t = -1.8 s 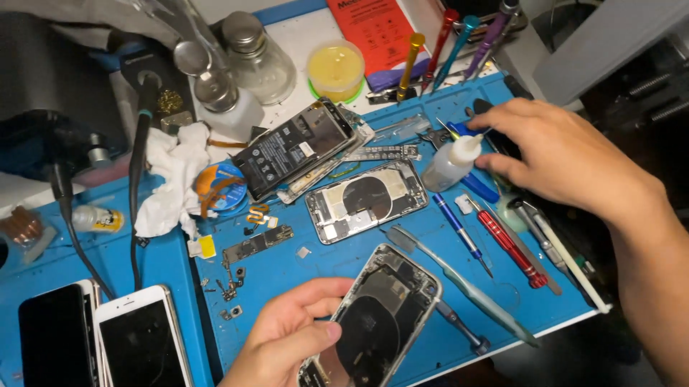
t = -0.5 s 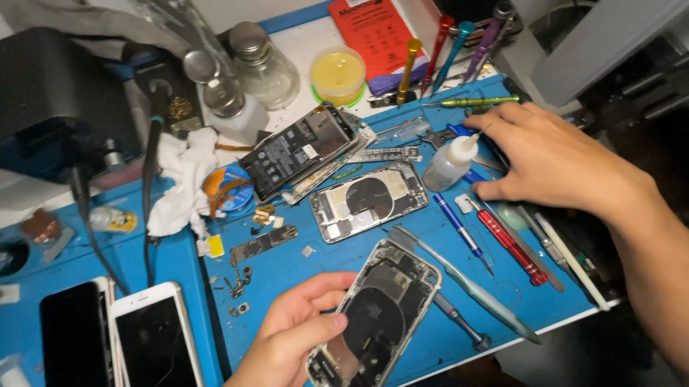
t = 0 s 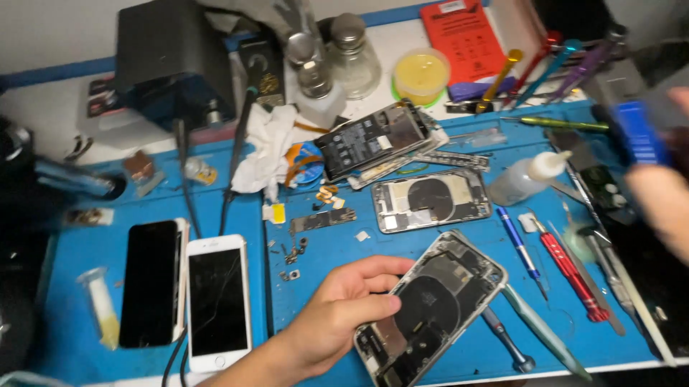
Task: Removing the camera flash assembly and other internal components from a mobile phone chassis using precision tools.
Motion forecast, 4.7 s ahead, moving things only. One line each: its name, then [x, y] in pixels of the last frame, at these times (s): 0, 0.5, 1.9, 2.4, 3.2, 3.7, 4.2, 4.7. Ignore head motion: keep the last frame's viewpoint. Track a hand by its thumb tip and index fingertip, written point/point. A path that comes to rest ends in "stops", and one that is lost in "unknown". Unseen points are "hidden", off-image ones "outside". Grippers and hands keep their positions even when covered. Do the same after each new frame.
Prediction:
silver phone chassis with black charging coil: [428, 310] [432, 320] [372, 276] [360, 275] [362, 281] [365, 281] [370, 277] [374, 277]
blue-handled flush cutters: [571, 211] [616, 277] [479, 321] [450, 306] [430, 308] stops
left hand: [398, 297]/[416, 268] [396, 300]/[418, 275] [364, 268]/[394, 233] [358, 273]/[383, 239] [359, 287]/[382, 232] [363, 285]/[385, 240] [372, 292]/[383, 230] [379, 298]/[383, 230]

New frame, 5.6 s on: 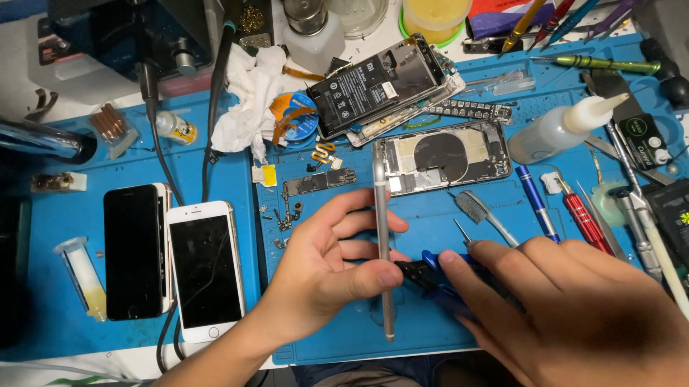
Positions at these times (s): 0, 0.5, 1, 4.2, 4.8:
silver phone chassis with black charging coil: [383, 242] [379, 242] [360, 228] [334, 205] [344, 210]
blue-handled flush cutters: [439, 282] [451, 304] outside [599, 104] [599, 104]
left hand: [393, 269]/[389, 199] [392, 269]/[388, 203] [360, 237]/[376, 190] [342, 215]/[364, 169] [345, 215]/[367, 170]
right hand: [465, 313]/[446, 254] [478, 353]/[463, 281] outside unknown

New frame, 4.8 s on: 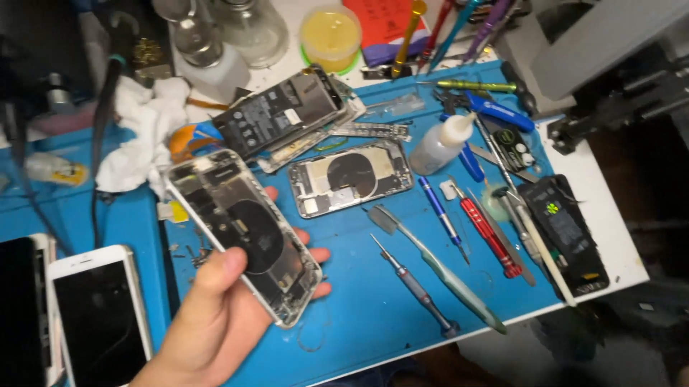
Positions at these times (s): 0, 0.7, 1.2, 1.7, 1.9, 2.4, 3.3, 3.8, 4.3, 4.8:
silver phone chassis with black charging coil: [248, 236] [274, 248] [283, 246] [290, 249] [286, 249] [288, 246] [289, 280] [277, 289] [283, 288] [284, 278]
blue and silver precision screwdriver: [442, 216] [442, 216] [436, 204] [440, 215] [502, 226] [468, 229] [458, 233] stops
gray precision screwdriver: [416, 287] [416, 287] [416, 287] [416, 287] [416, 287] [416, 287] [393, 311] [356, 316] [363, 316] [370, 311]
left hand: [240, 242]/[275, 194] [284, 285]/[296, 209] [295, 286]/[302, 211] [299, 293]/[308, 214] [297, 288]/[306, 213] [298, 281]/[306, 210] [301, 286]/[300, 246] [306, 298]/[307, 288] [311, 292]/[310, 283] [304, 300]/[307, 294]

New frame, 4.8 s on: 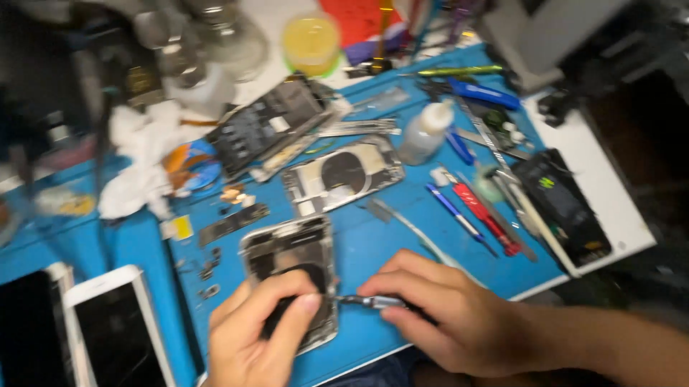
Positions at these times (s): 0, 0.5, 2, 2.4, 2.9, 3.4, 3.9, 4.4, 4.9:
silver phone chassis with black charging coil: [291, 279] [265, 273] [288, 279] [287, 277] [285, 271] [278, 269] [266, 257] [251, 256] [244, 293]
gray precision screwdriver: [379, 302] [400, 276] [408, 272] stops
silver precision craft knife: [519, 210] [519, 210] [519, 210] [519, 210] [519, 210] [516, 185] [521, 193] [502, 253] [430, 273]
left hand: [311, 298]/[314, 292] [283, 281]/[284, 281] [300, 275]/[307, 279] [300, 275]/[304, 275] [297, 275]/[298, 273] [283, 274]/[285, 271] [278, 262]/[192, 212] [262, 265]/[277, 216] [277, 340]/[225, 233]
right hand: [384, 312]/[359, 293] [413, 282]/[393, 267] [488, 201]/[486, 180] [519, 211]/[513, 199] [565, 195]/[568, 185] [501, 196]/[506, 165] [530, 187]/[511, 162] [502, 282]/[519, 269] [449, 285]/[410, 257]

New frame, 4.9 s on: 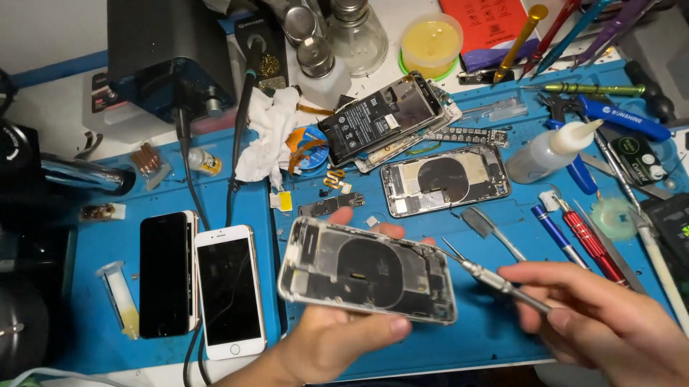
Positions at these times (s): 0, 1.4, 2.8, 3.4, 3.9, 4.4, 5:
silver phone chassis with black charging coil: [366, 271] [362, 281] [358, 285] [361, 291] [360, 292] [372, 292] [373, 288]
silver precision craft knife: [522, 298] [451, 266] [440, 258] [442, 263] [430, 261] [467, 270] [463, 266]
left hand: [397, 322]/[352, 213] [410, 310]/[336, 259] [415, 295]/[346, 258] [417, 300]/[352, 259] [419, 300]/[353, 261] [422, 318]/[357, 257] [420, 319]/[357, 254]
right hand: [547, 316]/[503, 277] [459, 292]/[454, 265] [434, 267]/[418, 245] [437, 274]/[425, 256] [436, 281]/[424, 257] [465, 291]/[452, 263] [475, 292]/[454, 260]

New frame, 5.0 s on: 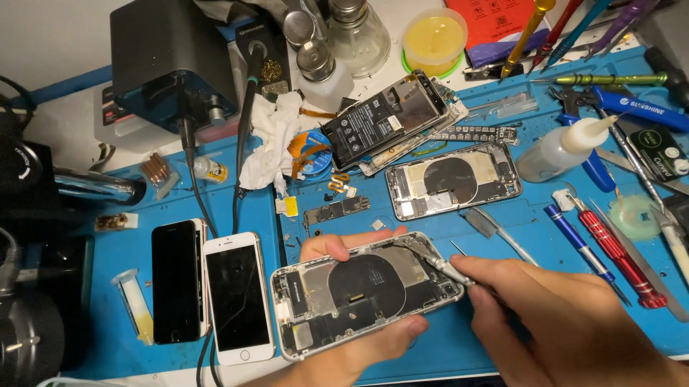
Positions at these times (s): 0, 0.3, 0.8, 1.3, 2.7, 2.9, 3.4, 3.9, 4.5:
silver phone chassis with black charging coil: [367, 295] [369, 298] [365, 298] [365, 297] [361, 293] [364, 289] [366, 304] [363, 309] [364, 309]
silver precision craft knife: [455, 273] [449, 273] [446, 271] [442, 269] [596, 271] [578, 305] [511, 337] [476, 320] [476, 318]
left hand: [415, 326]/[352, 259] [420, 330]/[354, 261] [422, 327]/[353, 263] [422, 324]/[352, 263] [378, 348]/[369, 227] [388, 349]/[373, 229] [418, 355]/[359, 258] [423, 356]/[359, 262] [426, 356]/[357, 263]
right hand: [477, 296]/[455, 262] [473, 297]/[451, 262] [471, 295]/[449, 260] [467, 295]/[446, 259] [560, 267]/[531, 269] [528, 301]/[514, 309] [498, 345]/[470, 322] [475, 342]/[451, 308] [473, 320]/[449, 302]

